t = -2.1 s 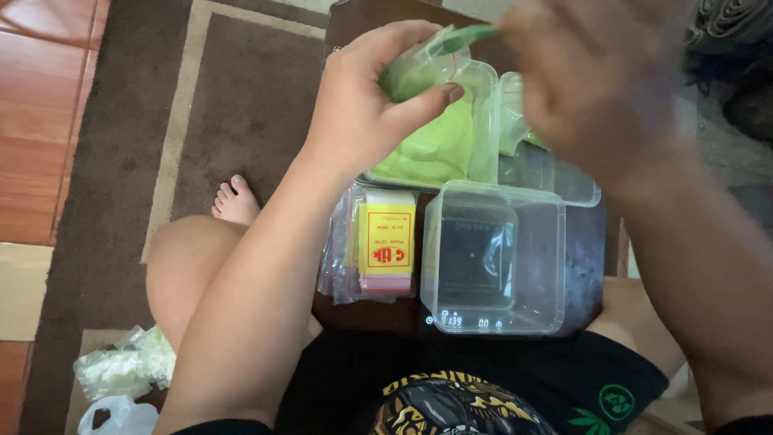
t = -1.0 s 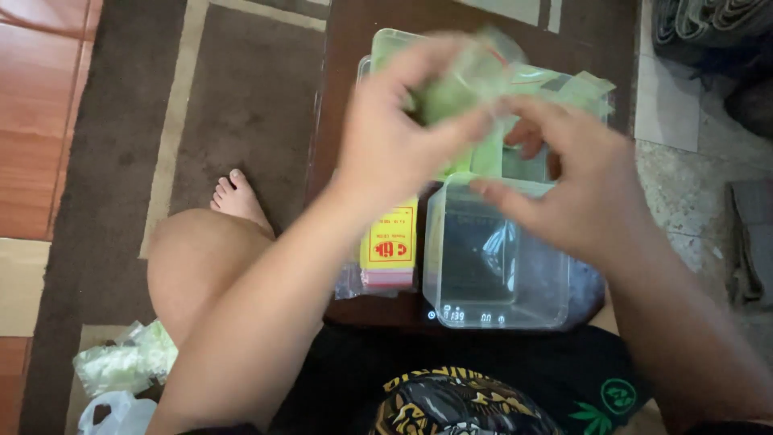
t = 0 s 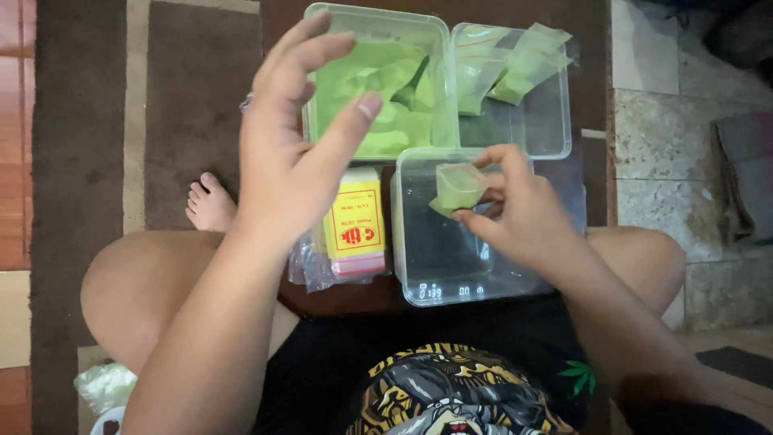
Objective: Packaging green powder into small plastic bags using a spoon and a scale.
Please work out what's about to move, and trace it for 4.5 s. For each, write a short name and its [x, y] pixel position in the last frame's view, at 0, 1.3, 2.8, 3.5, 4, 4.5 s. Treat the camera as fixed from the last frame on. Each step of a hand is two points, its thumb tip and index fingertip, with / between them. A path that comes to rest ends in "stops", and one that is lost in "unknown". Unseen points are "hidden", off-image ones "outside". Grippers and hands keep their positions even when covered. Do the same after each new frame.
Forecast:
small clear zip bag of green powder: [457, 188] [452, 166] [460, 171] [515, 242] [512, 199] [478, 178]
left hand: [366, 109]/[347, 47] [273, 46]/[273, 32] [446, 164]/[446, 158] [510, 222]/[527, 216] [509, 188]/[524, 131] [503, 214]/[507, 155]
right hand: [463, 218]/[480, 165] [628, 155]/[683, 140] [588, 173]/[643, 148] [494, 303]/[496, 176] [472, 236]/[480, 184] [442, 211]/[460, 145]

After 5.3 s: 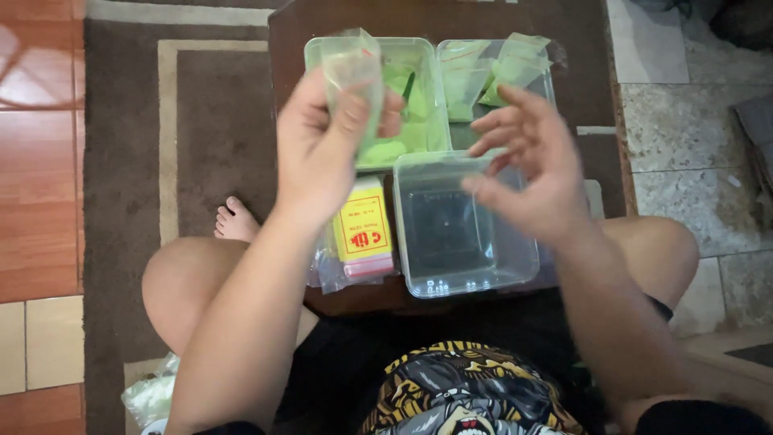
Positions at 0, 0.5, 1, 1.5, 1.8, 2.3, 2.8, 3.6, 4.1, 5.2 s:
small clear zip bag of green powder: [355, 87] [333, 59] [345, 47] [365, 63] [378, 60] [395, 70] [373, 69] [345, 48] [361, 57] [351, 54]
green plastic spoon: [408, 88] [401, 79] [428, 15] [454, 11] [422, 17] [419, 35] [432, 30] [407, 45] [428, 25] [438, 21]
left hand: [361, 98]/[373, 68] [319, 45]/[348, 35] [370, 76]/[359, 34] [385, 89]/[365, 29] [397, 91]/[374, 24] [411, 97]/[395, 32] [393, 96]/[372, 31] [368, 75]/[338, 11] [387, 91]/[362, 21] [373, 84]/[347, 18]
right hand: [472, 187]/[503, 87] [417, 96]/[414, 78] [469, 31]/[464, 14] [516, 17]/outside [459, 60]/[465, 41] [455, 60]/[452, 57] [476, 35]/[480, 39] [436, 76]/[436, 68] [481, 39]/[489, 38] [488, 27]/[491, 30]

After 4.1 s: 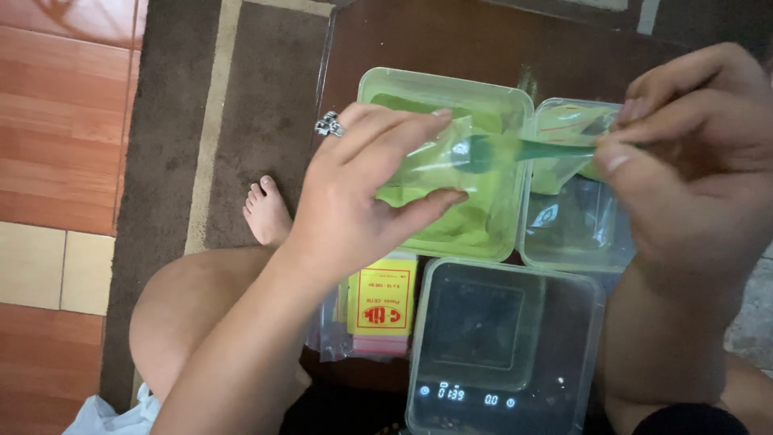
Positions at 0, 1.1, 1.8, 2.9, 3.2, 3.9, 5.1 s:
small clear zip bag of green powder: [432, 155] [419, 149] [418, 150] [438, 164] [422, 154] [404, 139] [456, 163]
green plastic spoon: [541, 150] [558, 132] [547, 135] [530, 152] [548, 134] [564, 114] [500, 180]
left hand: [456, 195]/[445, 118] [440, 185]/[424, 105] [439, 187]/[424, 107] [454, 199]/[448, 126] [442, 191]/[432, 112] [424, 176]/[404, 100] [453, 200]/[460, 131]
right hand: [616, 145]/[629, 160] [633, 122]/[637, 135] [631, 130]/[653, 136] [589, 142]/[592, 145] [619, 121]/[621, 135] [646, 127]/[656, 129] [530, 190]/[531, 183]

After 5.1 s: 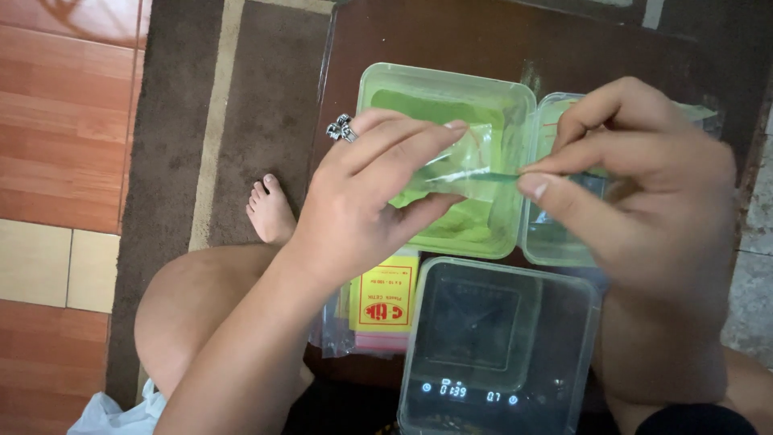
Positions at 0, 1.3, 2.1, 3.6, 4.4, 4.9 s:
small clear zip bag of green powder: [457, 161] [400, 137] [404, 135] [433, 152] [450, 172] [415, 149]
green plastic spoon: [501, 178] [533, 120] [476, 177] [514, 174] [507, 178] [535, 142]
left hand: [455, 198]/[460, 128] [421, 170]/[396, 90] [427, 169]/[403, 93] [443, 186]/[438, 114] [460, 205]/[459, 137] [434, 185]/[423, 109]
right hand: [531, 188]/[532, 180] [582, 133]/[605, 143] [511, 176]/[515, 167] [552, 197]/[563, 189] [543, 181]/[551, 173] [594, 138]/[597, 143]

